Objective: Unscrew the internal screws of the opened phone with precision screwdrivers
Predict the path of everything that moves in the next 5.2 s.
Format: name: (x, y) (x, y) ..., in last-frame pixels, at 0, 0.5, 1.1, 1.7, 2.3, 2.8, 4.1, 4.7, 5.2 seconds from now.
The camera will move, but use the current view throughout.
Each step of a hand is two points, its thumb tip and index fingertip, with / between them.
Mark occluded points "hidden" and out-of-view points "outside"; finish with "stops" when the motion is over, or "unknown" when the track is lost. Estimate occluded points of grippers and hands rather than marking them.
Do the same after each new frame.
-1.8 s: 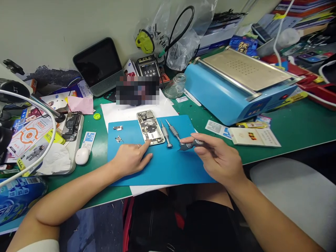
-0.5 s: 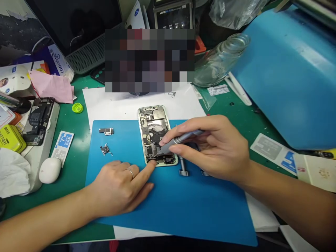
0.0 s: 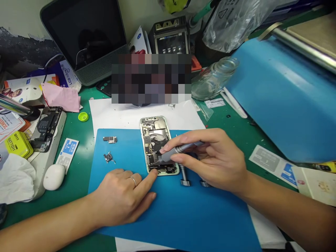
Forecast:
gray precision screwdriver with ringed cap: (180, 149) (189, 147) (185, 166) (185, 166) (184, 165) (183, 166) (186, 166) stops
left hand: (154, 193)/(157, 172) (148, 175)/(150, 161) (152, 179)/(154, 167) (150, 176)/(151, 177) (149, 176)/(150, 178) (150, 177)/(150, 177) stops
right hand: (171, 157)/(177, 145) (180, 152)/(198, 139) (173, 171)/(190, 146) (172, 174)/(189, 150) (173, 171)/(189, 141) (173, 170)/(187, 142) (175, 173)/(187, 144) (176, 173)/(188, 145) (175, 172)/(188, 141)

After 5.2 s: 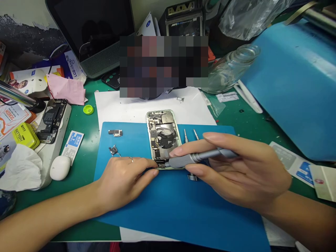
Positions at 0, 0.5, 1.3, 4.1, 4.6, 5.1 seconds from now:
gray precision screwdriver with ringed cap: (198, 157) (199, 158) (200, 157) hidden hidden (179, 164)
left hand: (157, 170)/(157, 168) (157, 170)/(157, 170) (157, 172)/(159, 170) (157, 179)/(159, 169) (153, 177)/(159, 167) (154, 177)/(160, 167)

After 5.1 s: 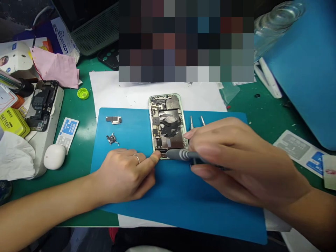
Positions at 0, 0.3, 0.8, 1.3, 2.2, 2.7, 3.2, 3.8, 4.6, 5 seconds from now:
gray precision screwdriver with ringed cap: (184, 155) (179, 162) hidden hidden hidden hidden hidden (233, 100) (215, 98) (191, 102)
left hand: (153, 168)/(159, 157) (152, 167)/(158, 160) (151, 166)/(156, 163) (151, 167)/(157, 162) (156, 169)/(155, 167) (156, 170)/(161, 160) (155, 172)/(163, 157) (156, 172)/(163, 157) (156, 174)/(166, 162) (157, 177)/(166, 165)
right hand: (195, 163)/(178, 157) (193, 166)/(176, 167) (179, 161)/(169, 160) (180, 168)/(168, 166) (183, 169)/(167, 170) (180, 168)/(164, 167) unknown

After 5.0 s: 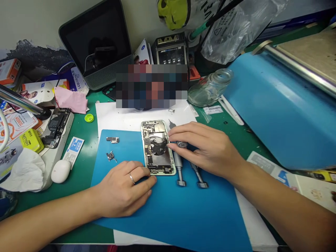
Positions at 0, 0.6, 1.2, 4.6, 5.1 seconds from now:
gray precision screwdriver with ringed cap: (174, 128) (166, 132) stops
light silver precision screwdriver: (178, 162) (178, 162) (185, 163) (178, 167) (178, 167)
left hand: (150, 190)/(158, 179) (149, 190)/(157, 181) (149, 190)/(158, 181) outside/(164, 235) (156, 172)/(148, 132)
right hand: (169, 143)/(169, 142) (167, 146)/(166, 145) (169, 144)/(170, 147) (189, 223)/(190, 218) outside

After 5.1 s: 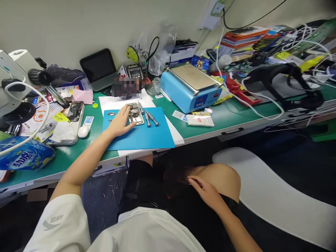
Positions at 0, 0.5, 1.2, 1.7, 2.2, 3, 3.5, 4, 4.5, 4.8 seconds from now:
left hand: (137, 123)/(131, 107) (135, 126)/(129, 109) (132, 124)/(130, 114) (129, 125)/(128, 119) (128, 129)/(127, 124) (132, 130)/(128, 127) (142, 138)/(138, 136) (147, 147)/(149, 135) (147, 146)/(147, 135) (150, 151)/(152, 135)
right hand: (190, 179)/(187, 178) (184, 190)/(180, 188) (171, 132)/(165, 132) (194, 147)/(187, 150) unknown

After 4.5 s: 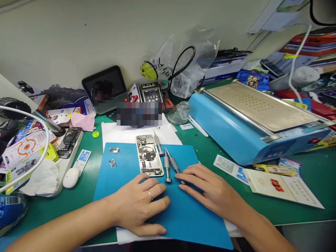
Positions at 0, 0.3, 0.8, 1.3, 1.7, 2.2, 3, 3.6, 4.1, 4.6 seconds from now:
left hand: (169, 234)/(168, 201) outside/(178, 205) outside/(186, 212) (169, 251)/(185, 210) (169, 251)/(185, 210) (169, 251)/(184, 211) (169, 248)/(185, 210) (169, 243)/(186, 210) stops
right hand: (182, 183)/(174, 177) (184, 185)/(175, 178) (184, 183)/(175, 181) (183, 182)/(175, 175) (182, 186)/(171, 176) (182, 187)/(172, 174) (182, 183)/(172, 171) (185, 183)/(175, 177) stops

